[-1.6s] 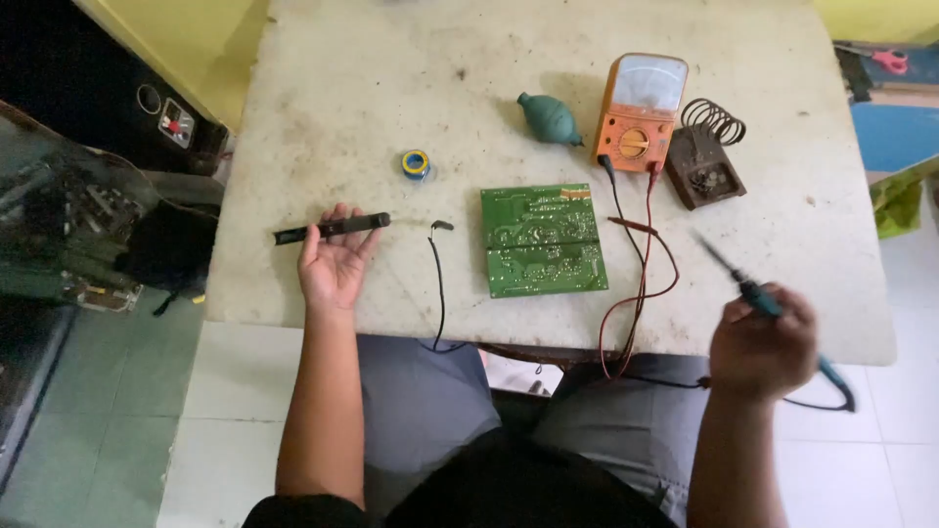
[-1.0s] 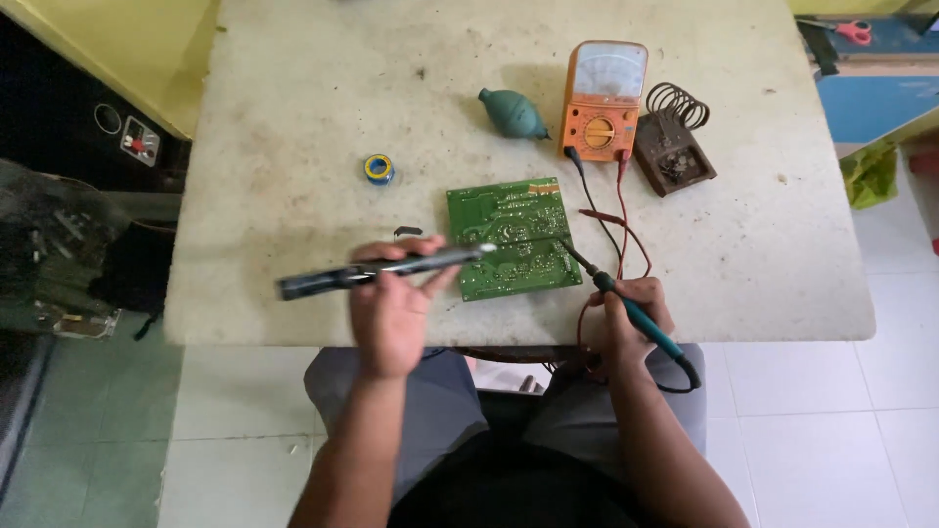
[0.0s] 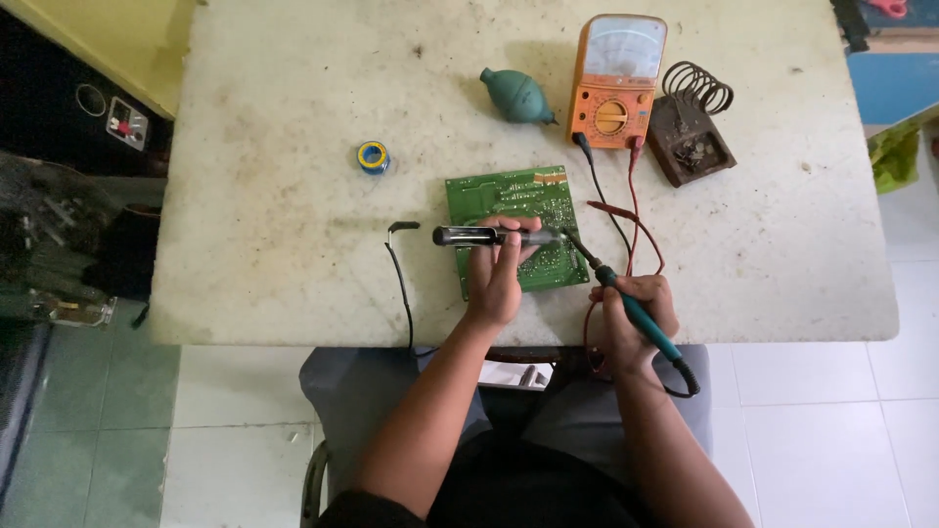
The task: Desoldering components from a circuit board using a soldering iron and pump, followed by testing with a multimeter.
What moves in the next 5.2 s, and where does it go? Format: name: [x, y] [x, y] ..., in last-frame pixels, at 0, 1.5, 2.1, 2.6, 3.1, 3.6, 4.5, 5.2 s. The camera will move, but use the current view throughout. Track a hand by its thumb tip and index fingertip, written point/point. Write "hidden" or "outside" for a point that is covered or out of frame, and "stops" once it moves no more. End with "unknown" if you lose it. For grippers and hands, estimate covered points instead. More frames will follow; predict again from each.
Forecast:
black desoldering pump: [499, 236] [296, 303] [289, 292] [298, 327] [496, 224] [502, 218] [284, 323] [326, 297]
left hand: [513, 233]/[516, 229] [240, 319]/[315, 310] [305, 288]/[299, 278] [298, 339]/[293, 307] [506, 224]/[487, 206] [511, 218]/[494, 206] [210, 364]/[293, 328] [315, 292]/[327, 289]

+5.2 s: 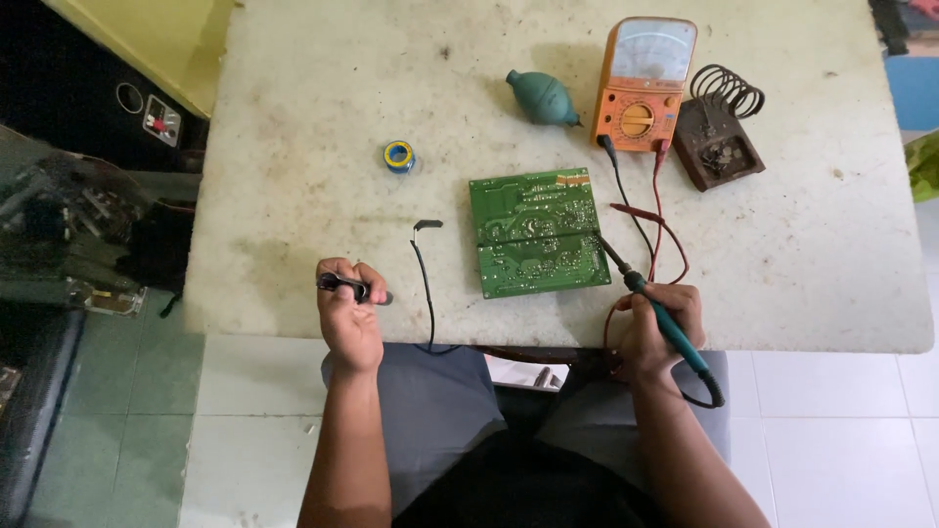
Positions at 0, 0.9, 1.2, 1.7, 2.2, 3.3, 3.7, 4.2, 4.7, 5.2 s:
black desoldering pump: [354, 289] [299, 311] [284, 327] [521, 311] [503, 318] [482, 245] [495, 236] [497, 229] [420, 276] [321, 295]
teal-handled soldering iron: [647, 298] [647, 297] [648, 297] [647, 298] [649, 303] [617, 288] [615, 288] [615, 287] [620, 288] [622, 290]
left hand: [343, 283]/[354, 281] [320, 284]/[318, 290] [315, 315]/[289, 306] [546, 316]/[543, 307] [523, 321]/[515, 310] [494, 244]/[486, 234] [512, 235]/[505, 226] [513, 227]/[507, 219] [438, 273]/[440, 263] [264, 309]/[330, 301]
right hand: [639, 294]/[647, 293] [641, 294]/[648, 292] [640, 294]/[646, 293] [637, 296]/[646, 293] [641, 298]/[647, 298] [614, 289]/[623, 288] stops

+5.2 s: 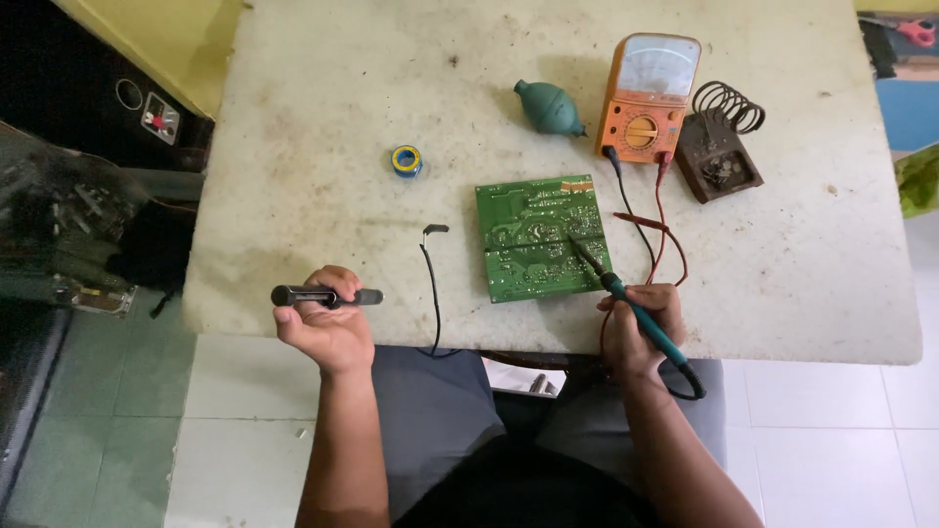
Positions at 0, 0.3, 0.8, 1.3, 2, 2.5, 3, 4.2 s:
black desoldering pump: [329, 296] [332, 285] [349, 282] [342, 280] [428, 328] [485, 252] [473, 253] [475, 254]
teal-handled soldering iron: [625, 298] [622, 296] [623, 297] [624, 298] [625, 295] [607, 300] stops
left hand: [272, 309]/[337, 303] [278, 291]/[347, 284] [336, 283]/[334, 269] [343, 278]/[342, 268] [456, 342]/[428, 315] [504, 256]/[480, 237] [480, 256]/[463, 244] [483, 257]/[467, 246]
right hand: [621, 299]/[628, 297] [618, 299]/[625, 295] [617, 299]/[625, 297] [615, 300]/[623, 296] [618, 294]/[630, 297] [603, 308]/[613, 304] stops

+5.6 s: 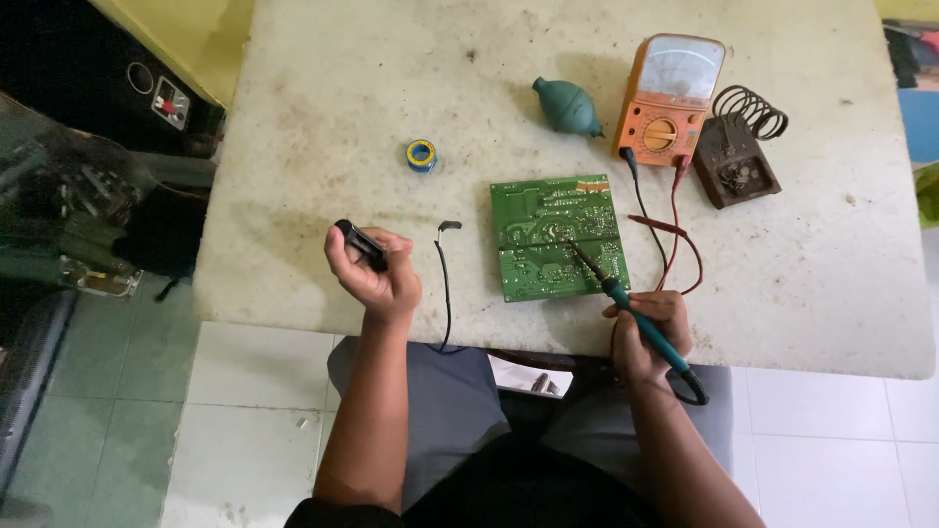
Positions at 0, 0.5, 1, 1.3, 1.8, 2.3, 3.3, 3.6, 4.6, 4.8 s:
black desoldering pump: [368, 249] [368, 236] [370, 249] [366, 264] [485, 296] [479, 288] [480, 291] [480, 323] [371, 307] [360, 291]
teal-handled soldering iron: [628, 302] [628, 302] [629, 304] [630, 304] [624, 303] [578, 293] [571, 292] [575, 290] [583, 293] [583, 293]
left hand: [391, 238]/[333, 230] [376, 234]/[363, 229] [375, 265]/[338, 243] [389, 268]/[372, 253] [507, 297]/[488, 281] [496, 300]/[479, 287] [497, 298]/[485, 286] [498, 335]/[483, 320] [360, 310]/[397, 312] [331, 294]/[380, 277]
right hand: [624, 307]/[631, 306] [625, 307]/[632, 308] [625, 309]/[634, 307] [627, 311]/[635, 310] [626, 309]/[629, 307] [568, 299]/[582, 297] [563, 298]/[574, 297] [572, 298]/[580, 298] [578, 300]/[587, 301] [579, 300]/[589, 300]

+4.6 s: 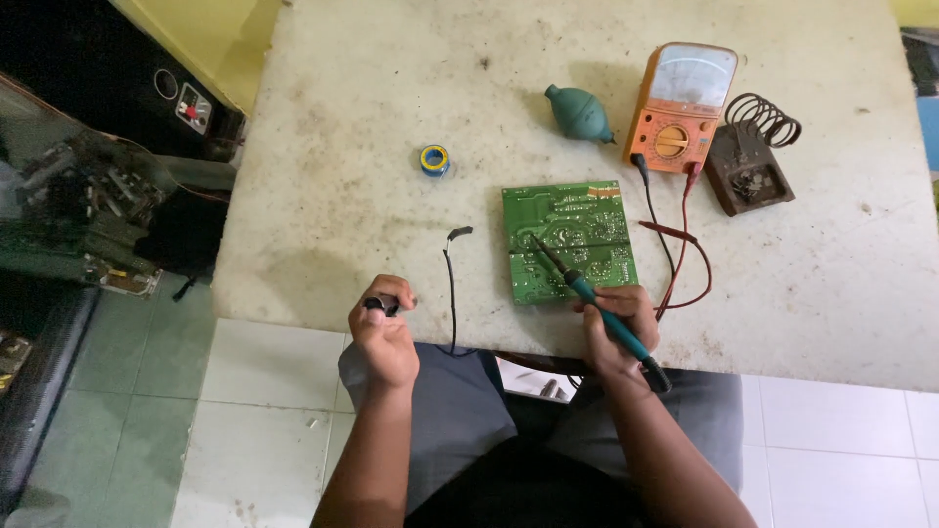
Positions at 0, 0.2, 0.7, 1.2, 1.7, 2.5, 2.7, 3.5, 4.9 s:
black desoldering pump: [383, 305] [372, 290] [373, 289] [347, 283] [497, 308] [484, 297] [486, 296] [355, 270] [500, 113]
teal-handled soldering iron: [591, 296] [591, 296] [593, 296] [590, 296] [586, 297] [577, 295] [578, 295] [584, 297] [616, 295]
left hand: [372, 308]/[408, 311] [345, 292]/[392, 277] [366, 291]/[359, 272] [365, 282]/[351, 273] [520, 314]/[500, 298] [504, 297]/[486, 288] [503, 296]/[487, 289] [356, 265]/[341, 266] [418, 200]/[421, 213]
right hand: [586, 302]/[595, 304] [587, 302]/[597, 302] [589, 303]/[598, 303] [589, 303]/[597, 303] [589, 308]/[594, 302] [576, 305]/[583, 300] [575, 306]/[581, 301] [587, 307]/[592, 301] [627, 313]/[644, 318]

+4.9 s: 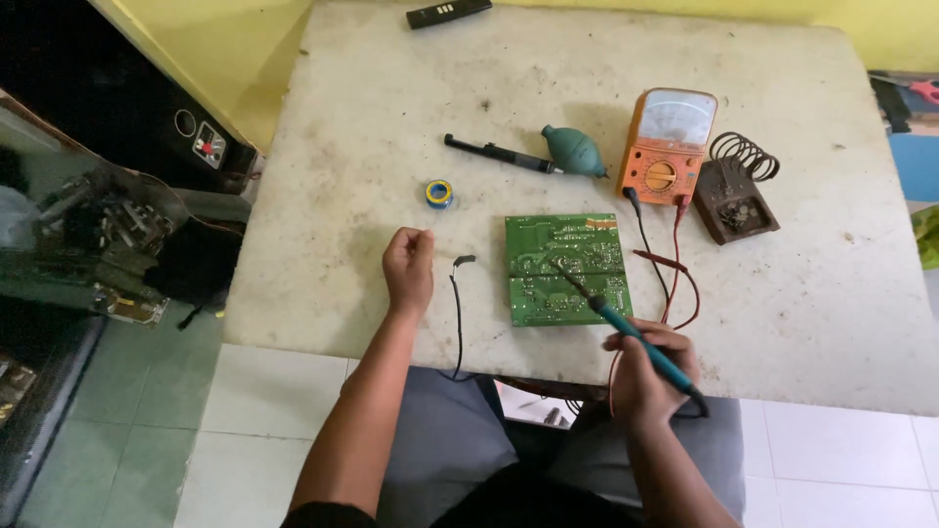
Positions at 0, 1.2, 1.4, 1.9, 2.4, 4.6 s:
teal-handled soldering iron: [616, 321] [790, 159] [785, 166] [780, 174] [766, 169] [766, 169]
left hand: [426, 232]/[429, 244] [438, 246]/[436, 253] [442, 247]/[440, 252] [447, 244]/[444, 254] [446, 251]/[444, 252] [469, 261]/[468, 255]
right hand: [627, 339]/[644, 343] [805, 173]/[816, 173] [784, 176]/[791, 173] [783, 163]/[792, 167] [736, 200]/[739, 197] unknown

